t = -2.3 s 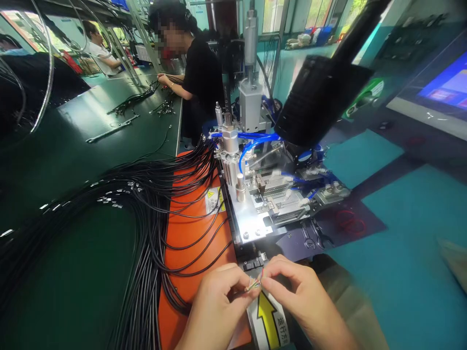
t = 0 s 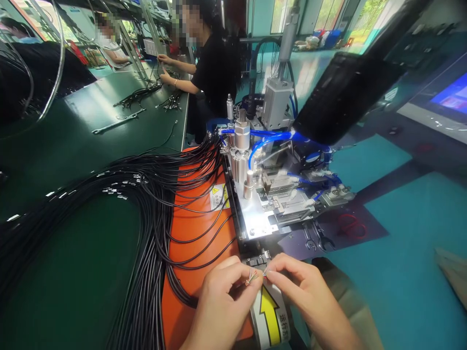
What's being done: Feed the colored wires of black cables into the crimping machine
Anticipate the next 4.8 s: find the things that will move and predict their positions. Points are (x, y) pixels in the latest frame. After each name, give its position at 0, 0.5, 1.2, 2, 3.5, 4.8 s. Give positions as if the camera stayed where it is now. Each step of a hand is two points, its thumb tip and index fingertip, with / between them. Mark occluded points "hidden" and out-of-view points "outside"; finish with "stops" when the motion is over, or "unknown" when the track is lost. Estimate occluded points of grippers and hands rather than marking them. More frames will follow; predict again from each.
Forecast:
black cable with colored wires: (249, 278) (248, 278) (248, 277) (254, 257) (258, 255) (255, 261)
left hand: (260, 276)/(263, 288) (260, 274)/(263, 290) (257, 271)/(260, 284) (250, 262)/(257, 268) (232, 267)/(256, 257) (235, 263)/(250, 265)
right hand: (266, 272)/(268, 287) (266, 270)/(266, 283) (269, 269)/(265, 282) (276, 254)/(271, 261) (271, 250)/(278, 261) (268, 249)/(276, 260)

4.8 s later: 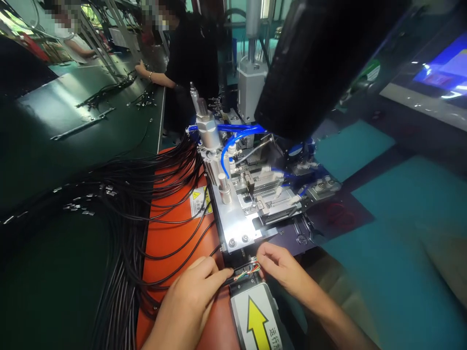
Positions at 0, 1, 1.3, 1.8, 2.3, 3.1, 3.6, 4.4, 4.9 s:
black cable with colored wires: (242, 271) (191, 279) (191, 279) (191, 279) (191, 279) (191, 279) (191, 279) (191, 279) hidden
black cable with colored wires: hidden (249, 307) (245, 308) (252, 306) (242, 303) (239, 298) (237, 293) stops
left hand: (217, 279)/(236, 278) (248, 293)/(255, 299) (241, 297)/(242, 315) (249, 300)/(246, 317) (241, 293)/(234, 319) (248, 294)/(254, 310) (243, 291)/(249, 303) (244, 286)/(250, 305) (245, 287)/(252, 300)
right hand: (254, 257)/(264, 268) (262, 269)/(263, 289) (266, 296)/(268, 308) (271, 300)/(269, 309) (263, 324)/(256, 324) (255, 290)/(255, 304) (250, 283)/(249, 298) (258, 274)/(256, 292) (253, 276)/(258, 296)

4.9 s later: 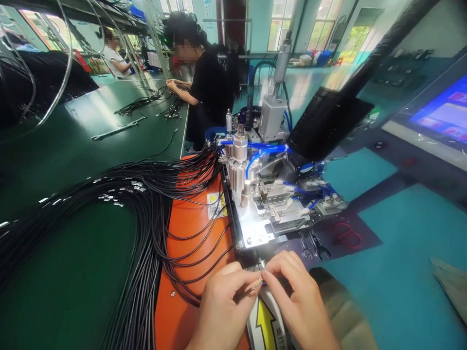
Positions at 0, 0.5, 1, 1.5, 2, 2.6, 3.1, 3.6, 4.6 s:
black cable with colored wires: (252, 285) (251, 279) (253, 281) (254, 281) (255, 279) (254, 260) (256, 264) stops
left hand: (258, 281)/(263, 295) (262, 276)/(269, 281) (264, 278)/(269, 289) (264, 279)/(266, 294) (263, 277)/(266, 292) (254, 267)/(258, 272) (247, 275)/(256, 279) (237, 271)/(263, 264) (243, 270)/(250, 271)
right hand: (266, 270)/(270, 289) (270, 270)/(267, 284) (268, 272)/(268, 284) (269, 272)/(268, 287) (269, 270)/(273, 288) (275, 259)/(270, 271) (274, 263)/(268, 269) (272, 258)/(269, 269) (268, 258)/(273, 269)

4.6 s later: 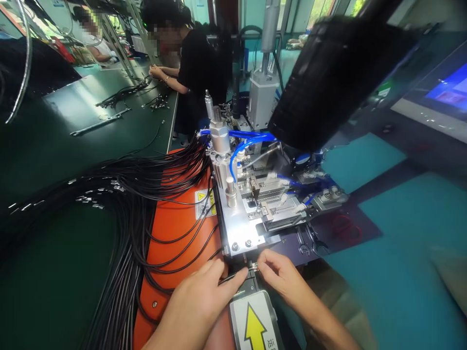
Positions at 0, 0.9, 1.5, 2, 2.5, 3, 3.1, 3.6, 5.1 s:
black cable with colored wires: (247, 269) (185, 278) (185, 278) (185, 278) (185, 278) (185, 278) (185, 278) (185, 278) hidden
black cable with colored wires: hidden (226, 284) (241, 301) (248, 295) (248, 297) (243, 294) (243, 294) (241, 290) (249, 269)
left hand: (231, 276)/(239, 275) (215, 278)/(227, 275) (234, 307)/(246, 290) (241, 304)/(252, 305) (242, 304)/(254, 295) (244, 291)/(246, 313) (244, 291)/(245, 313) (242, 286)/(245, 308) (234, 276)/(249, 267)
right hand: (258, 261)/(264, 273) (271, 254)/(272, 272) (254, 292)/(256, 315) (258, 293)/(252, 304) (254, 294)/(249, 308) (250, 293)/(247, 299) (252, 289)/(248, 300) (253, 286)/(246, 297) (264, 262)/(261, 274)

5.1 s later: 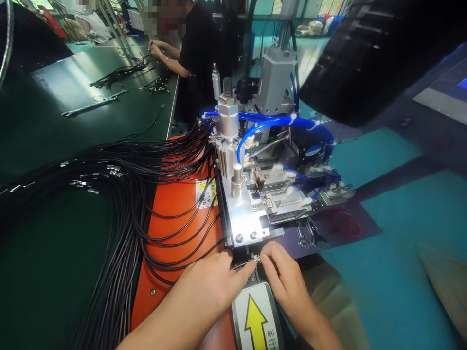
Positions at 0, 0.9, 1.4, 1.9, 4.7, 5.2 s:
large bundle of black cables: (115, 189) (115, 189) (115, 189) (115, 189) (47, 202) (62, 200)
left hand: (234, 268)/(249, 260) (230, 269)/(254, 258) (225, 270)/(258, 258) (215, 281)/(232, 271) outside/(30, 308) outside/(23, 298)
right hand: (266, 255)/(262, 267) (265, 257)/(262, 268) (261, 255)/(269, 269) (261, 257)/(267, 269) (98, 260)/(88, 274) (108, 228)/(113, 234)

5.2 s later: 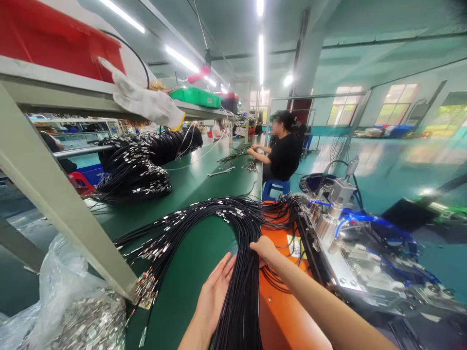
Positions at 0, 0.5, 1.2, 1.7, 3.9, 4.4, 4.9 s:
small bunch of black cables: hidden hidden hidden (308, 292) (302, 316) (310, 330) (309, 318)
left hand: (222, 264)/(233, 254) (237, 269)/(246, 260) (256, 280)/(263, 273) (260, 292)/(264, 272) outside outside outside
right hand: (247, 240)/(246, 245) (252, 239)/(252, 242) (256, 273)/(257, 267) (303, 285)/(300, 286) (299, 307)/(292, 308) (304, 315)/(303, 321) (298, 307)/(295, 314)

